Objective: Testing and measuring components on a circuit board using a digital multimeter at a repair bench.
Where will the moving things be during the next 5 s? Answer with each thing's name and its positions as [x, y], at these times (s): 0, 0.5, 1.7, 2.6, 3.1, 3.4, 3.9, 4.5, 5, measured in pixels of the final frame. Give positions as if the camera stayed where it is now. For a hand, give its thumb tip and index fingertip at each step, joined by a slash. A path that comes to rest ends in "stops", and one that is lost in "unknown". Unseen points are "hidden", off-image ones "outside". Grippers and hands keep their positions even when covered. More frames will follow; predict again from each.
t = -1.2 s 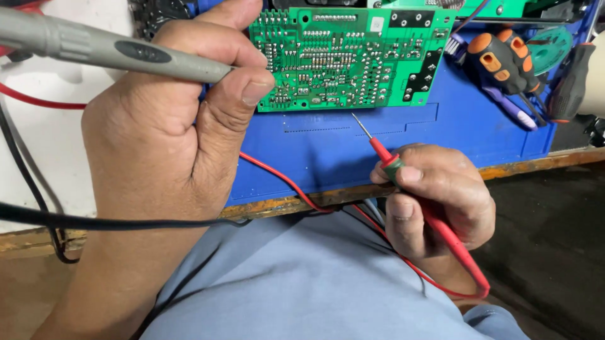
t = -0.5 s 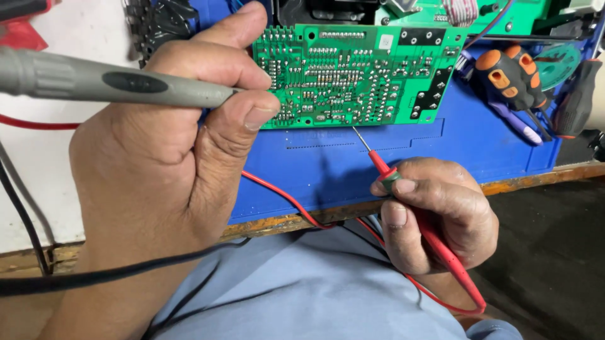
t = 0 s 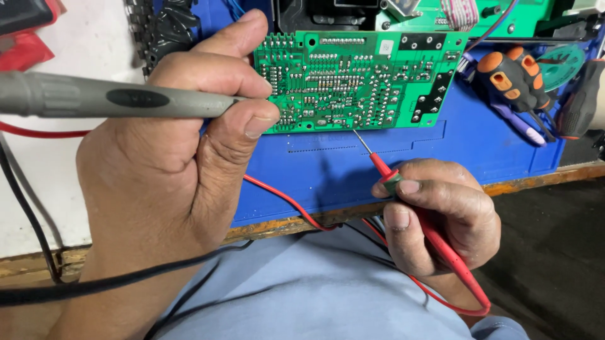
grey multimeter probe with black lead: [125, 98] [128, 107] [130, 110] [135, 100] [136, 98] [132, 95] [181, 110] [205, 112] [205, 110]
red multimeter probe: [425, 223] [451, 217] [443, 201] [440, 212] [432, 214] [430, 213] [439, 223] [427, 213] [427, 213]
left hand: [259, 99]/[261, 88] [258, 106]/[264, 90] [254, 106]/[263, 87] [256, 96]/[263, 82] [258, 95]/[261, 83] [261, 97]/[263, 84] [269, 118]/[265, 99] [271, 128]/[262, 105] [272, 125]/[263, 105]
right hand: [399, 206]/[414, 190] [425, 198]/[447, 187] [419, 185]/[441, 166] [410, 190]/[437, 187] [403, 192]/[424, 188] [401, 190]/[420, 186] [401, 188]/[419, 186] [397, 184]/[418, 186] [396, 182]/[414, 183]

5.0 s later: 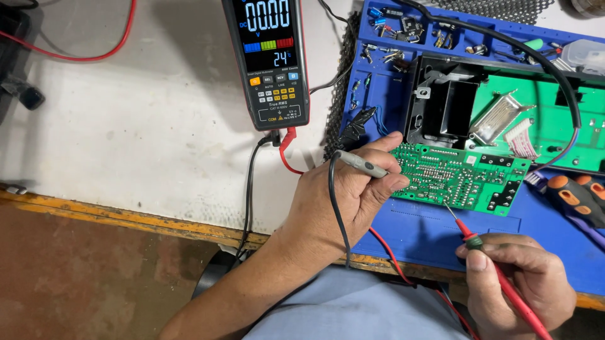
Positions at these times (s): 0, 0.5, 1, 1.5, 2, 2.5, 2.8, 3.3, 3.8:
grey multimeter probe with black lead: [364, 165] [364, 166] [356, 164] [335, 157] [342, 157] [340, 155] [338, 155] [340, 155] [348, 166]
red multimeter probe: [502, 281] [503, 283] [500, 283] [494, 278] [497, 278] [497, 276] [499, 275] [494, 272] [497, 285]
left hand: [401, 179]/[393, 169] [400, 179]/[392, 168] [399, 179]/[393, 171] [391, 169]/[389, 162] [395, 165]/[394, 157] [387, 170]/[388, 162] [384, 172]/[386, 164] [392, 165]/[393, 158] [396, 177]/[391, 167]

